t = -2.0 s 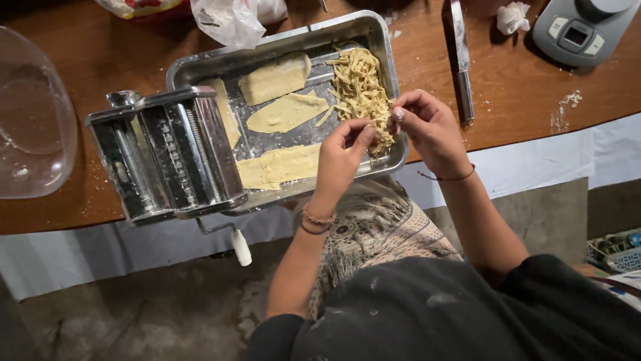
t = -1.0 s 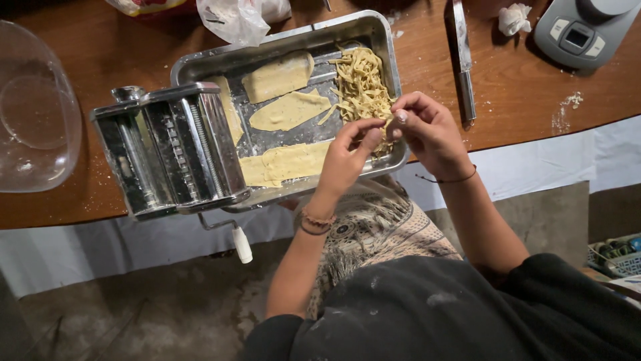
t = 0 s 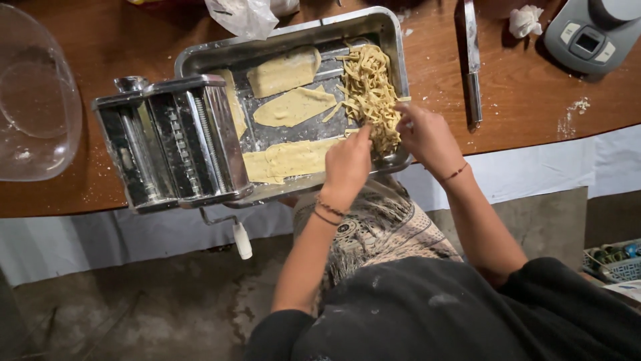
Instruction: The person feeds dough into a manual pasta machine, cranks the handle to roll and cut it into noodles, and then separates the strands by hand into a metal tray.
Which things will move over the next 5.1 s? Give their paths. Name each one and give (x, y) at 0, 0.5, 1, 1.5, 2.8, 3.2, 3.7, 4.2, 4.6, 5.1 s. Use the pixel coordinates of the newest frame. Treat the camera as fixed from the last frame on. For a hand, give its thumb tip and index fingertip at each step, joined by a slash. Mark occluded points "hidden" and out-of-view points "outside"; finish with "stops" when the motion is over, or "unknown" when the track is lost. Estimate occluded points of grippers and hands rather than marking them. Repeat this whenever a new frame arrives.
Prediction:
small bunch of noodle strands: hidden hidden hidden hidden (300, 156) (342, 146) (370, 134) (374, 135) (384, 123) (371, 125)
left hand: (370, 145)/(370, 129) (354, 164)/(356, 153) (319, 190)/(322, 184) (282, 193)/(287, 181) (295, 168)/(298, 156) (343, 147)/(343, 143) (359, 135)/(361, 132) (357, 128)/(362, 130) (362, 125)/(363, 126) (366, 126)/(372, 129)
right hand: (399, 129)/(392, 112) (422, 123)/(414, 108) (288, 153)/(279, 146) (255, 148)/(248, 140) (296, 161)/(288, 140) (336, 145)/(335, 134) (378, 123)/(371, 121) (386, 138)/(381, 118) (403, 119)/(402, 104) (397, 114)/(394, 92)

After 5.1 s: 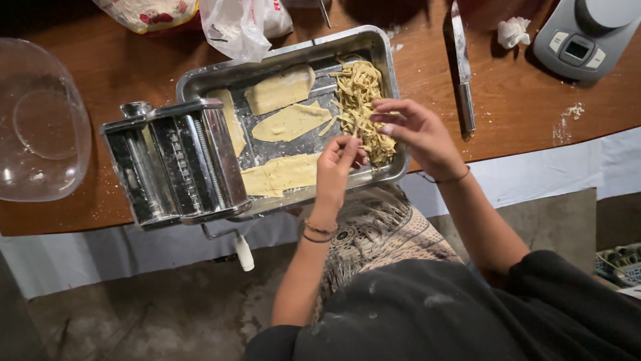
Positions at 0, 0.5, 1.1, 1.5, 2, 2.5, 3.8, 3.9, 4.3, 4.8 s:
small bunch of noodle strands: (359, 138) (362, 143) (362, 144) (363, 149) (360, 149) (359, 146) (372, 141) (374, 139) hidden hidden
left hand: (353, 139)/(360, 142) (355, 141)/(362, 142) (355, 144)/(360, 146) (353, 145)/(360, 147) (348, 146)/(357, 148) (356, 147)/(356, 143) (354, 150)/(360, 149) (358, 150)/(367, 148) (368, 179)/(369, 173) (310, 176)/(314, 169)
right hand: (382, 127)/(379, 107) (367, 148)/(363, 136) (374, 144)/(372, 134) (365, 155)/(367, 134) (368, 154)/(366, 132) (363, 150)/(362, 128) (391, 127)/(395, 109) (388, 125)/(393, 108) (389, 108)/(381, 102) (327, 118)/(322, 107)

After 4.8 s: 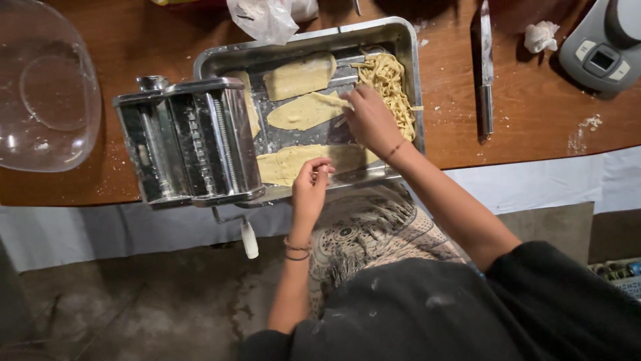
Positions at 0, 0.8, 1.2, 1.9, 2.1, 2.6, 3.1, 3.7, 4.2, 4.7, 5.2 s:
oval dough sheet: (306, 111) (303, 111) (301, 103) (320, 107) (326, 107) (355, 126) (334, 153) (204, 171) (107, 167) (100, 164) (113, 168)
left hand: (324, 168)/(329, 161) (323, 155)/(327, 148) (326, 147)/(331, 141) (303, 116)/(307, 120) (314, 123)/(314, 118) (323, 132)/(341, 133) (297, 160)/(309, 144) (178, 179)/(204, 152) (71, 171)/(111, 138) (63, 165)/(103, 135) (82, 162)/(129, 132)
right hand: (345, 110)/(341, 99) (334, 104)/(336, 99) (329, 91)/(330, 86) (348, 97)/(349, 86) (362, 90)/(361, 83) (378, 102)/(378, 92) (374, 107)/(376, 94) (271, 139)/(277, 109) (182, 157)/(169, 131) (237, 187)/(229, 184) (274, 210)/(267, 205)

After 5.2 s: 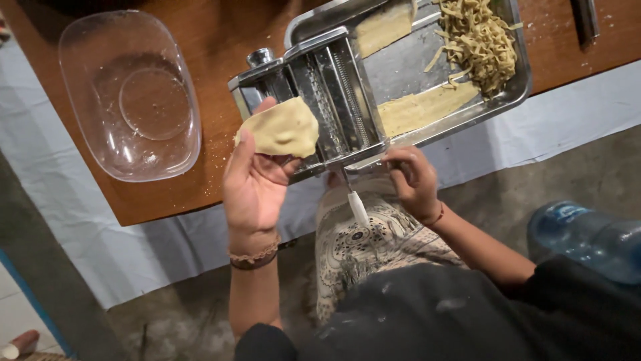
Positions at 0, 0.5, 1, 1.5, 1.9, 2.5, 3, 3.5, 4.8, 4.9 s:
oval dough sheet: (279, 129) (306, 120) (299, 127) (299, 117) (301, 116) (292, 127) (295, 129) (299, 125) (316, 120) (315, 120)
white-gripped crank handle: (358, 207) (358, 207) (352, 203) (341, 208) (304, 238) (423, 234) (367, 200) (303, 255) (312, 229) (304, 244)
left hand: (245, 133)/(268, 102) (274, 120)/(298, 91) (265, 132)/(281, 101) (266, 116)/(285, 89) (271, 114)/(292, 87) (256, 134)/(269, 107) (270, 137)/(276, 111) (290, 135)/(292, 125) (304, 124)/(300, 115) (305, 124)/(300, 116)
right hand: (388, 166)/(384, 161) (370, 186)/(368, 177) (353, 222)/(359, 210) (340, 226)/(348, 216) (301, 263)/(305, 248) (422, 262)/(412, 257) (360, 223)/(364, 217) (308, 284)/(309, 268) (312, 255)/(316, 247) (306, 274)/(306, 258)

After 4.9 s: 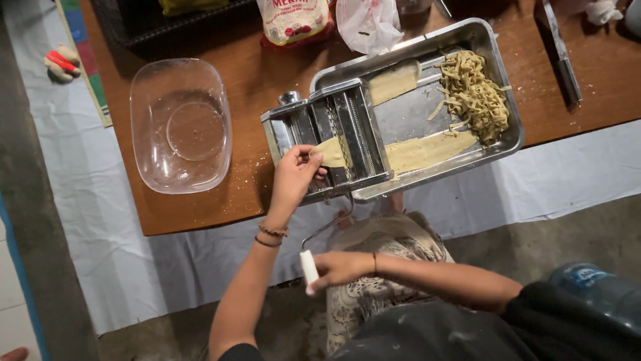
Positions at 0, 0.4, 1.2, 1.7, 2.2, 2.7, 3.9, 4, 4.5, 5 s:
white-gripped crank handle: (309, 267) (401, 274) (313, 260) (393, 280) (382, 231) (312, 275) (368, 230) stops
left hand: (320, 155)/(316, 148) (327, 155)/(325, 154) (319, 155)/(320, 153) (268, 178)/(271, 171) (262, 198)/(264, 191) (251, 216)/(252, 209) (309, 180)/(310, 174) (316, 175)/(318, 169) (319, 168)/(321, 161) (312, 161)/(315, 155)
right hand: (308, 296)/(309, 282) (408, 303)/(392, 293) (311, 284)/(318, 273) (404, 306)/(384, 293) (379, 254)/(380, 245) (315, 304)/(315, 287) (375, 232)/(379, 229) (392, 208)/(386, 207) (370, 152)/(352, 139) (347, 150)/(344, 152)

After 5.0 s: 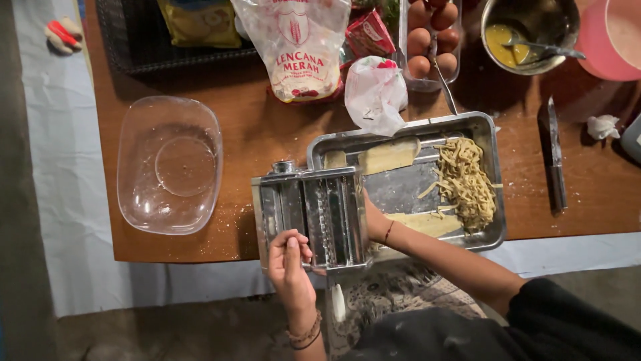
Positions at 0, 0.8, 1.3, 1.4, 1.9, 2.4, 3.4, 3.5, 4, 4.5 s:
clump of cut noodles: hidden hidden (375, 202) (386, 205) (420, 229) (443, 225) (419, 234) (415, 233) (415, 234) (428, 222)
left hand: (292, 242)/(296, 234) (300, 242)/(303, 234) (317, 241)/(320, 234) (324, 242)/(326, 237) (416, 247)/(398, 220) (434, 230)/(430, 217) (417, 238)/(413, 220) (416, 241)/(400, 215) (417, 236)/(400, 207) (438, 232)/(408, 202)
right hand: (333, 213)/(330, 211) (337, 203)/(340, 210) (378, 199)/(371, 194) (390, 201)/(382, 194) (438, 236)/(421, 211) (453, 224)/(450, 211) (422, 222)/(409, 220) (429, 221)/(413, 218) (418, 243)/(415, 235) (441, 230)/(437, 220)

